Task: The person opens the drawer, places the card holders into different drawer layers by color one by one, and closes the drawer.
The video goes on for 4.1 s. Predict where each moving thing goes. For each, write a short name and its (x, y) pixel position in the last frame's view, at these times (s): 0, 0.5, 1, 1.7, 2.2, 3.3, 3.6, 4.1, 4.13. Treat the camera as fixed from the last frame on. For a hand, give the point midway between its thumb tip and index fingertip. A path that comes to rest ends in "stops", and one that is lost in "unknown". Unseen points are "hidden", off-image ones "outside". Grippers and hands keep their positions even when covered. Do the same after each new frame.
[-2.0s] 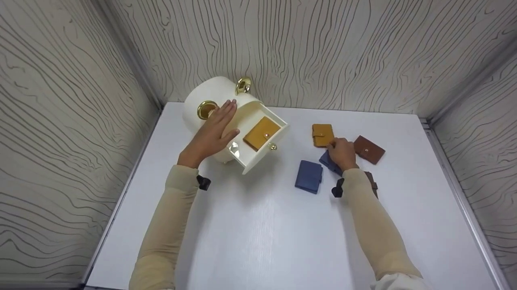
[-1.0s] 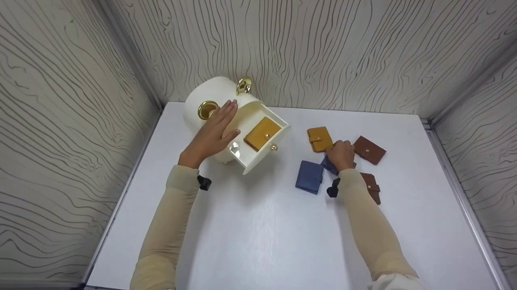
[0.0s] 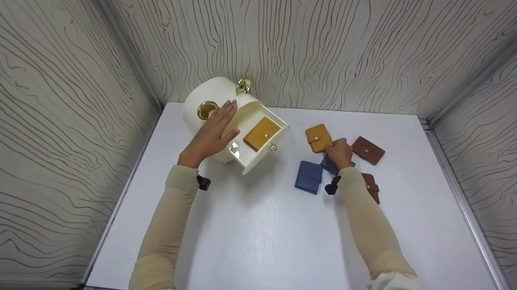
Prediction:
yellow card holder: (319, 138) (319, 137) (319, 136) (321, 135) (323, 135) (314, 116) (311, 112) stops
right hand: (337, 153) (338, 149) (337, 146) (339, 136) (339, 135) (333, 112) (330, 108) (330, 103) (330, 103)

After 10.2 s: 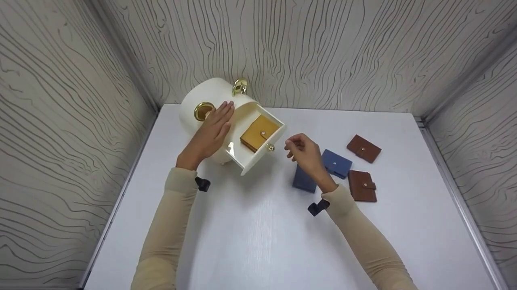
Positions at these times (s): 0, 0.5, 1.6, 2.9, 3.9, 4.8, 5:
white arched drawer with gold knob: (254, 139) (254, 139) (254, 139) (250, 136) (244, 131) (242, 125) (241, 124)
right hand: (293, 148) (281, 154) (274, 156) (267, 153) (257, 147) (250, 140) (249, 138)

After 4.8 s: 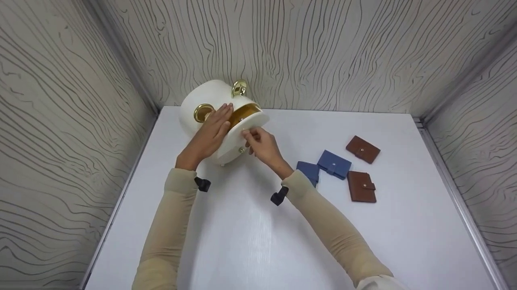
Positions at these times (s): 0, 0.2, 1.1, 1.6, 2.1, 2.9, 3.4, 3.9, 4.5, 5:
right hand: (250, 141) (248, 139) (242, 133) (242, 133) (242, 132) (243, 132) (244, 133) (245, 137) (249, 141) (247, 144)

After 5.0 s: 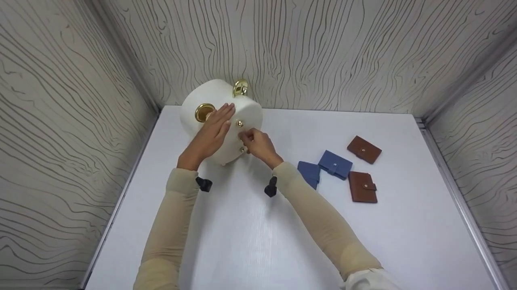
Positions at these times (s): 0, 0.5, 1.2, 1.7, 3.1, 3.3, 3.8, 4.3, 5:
white rectangular drawer with gold knob: (239, 139) (239, 139) (240, 138) (243, 139) (248, 143) (249, 144) (250, 145) stops
right hand: (248, 143) (246, 146) (250, 147) (253, 150) (265, 160) (266, 161) (267, 163) (271, 165) (273, 167)

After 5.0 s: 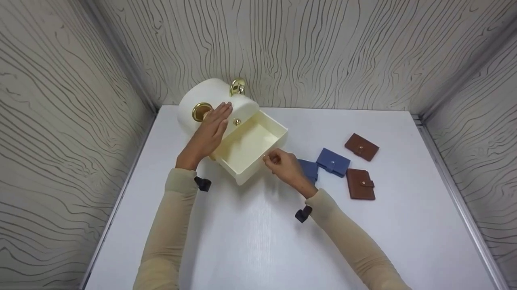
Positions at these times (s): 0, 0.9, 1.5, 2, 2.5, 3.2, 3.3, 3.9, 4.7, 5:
right hand: (271, 166) (274, 167) (274, 166) (278, 164) (296, 156) (323, 151) (326, 151) (341, 154) (343, 161) (344, 163)

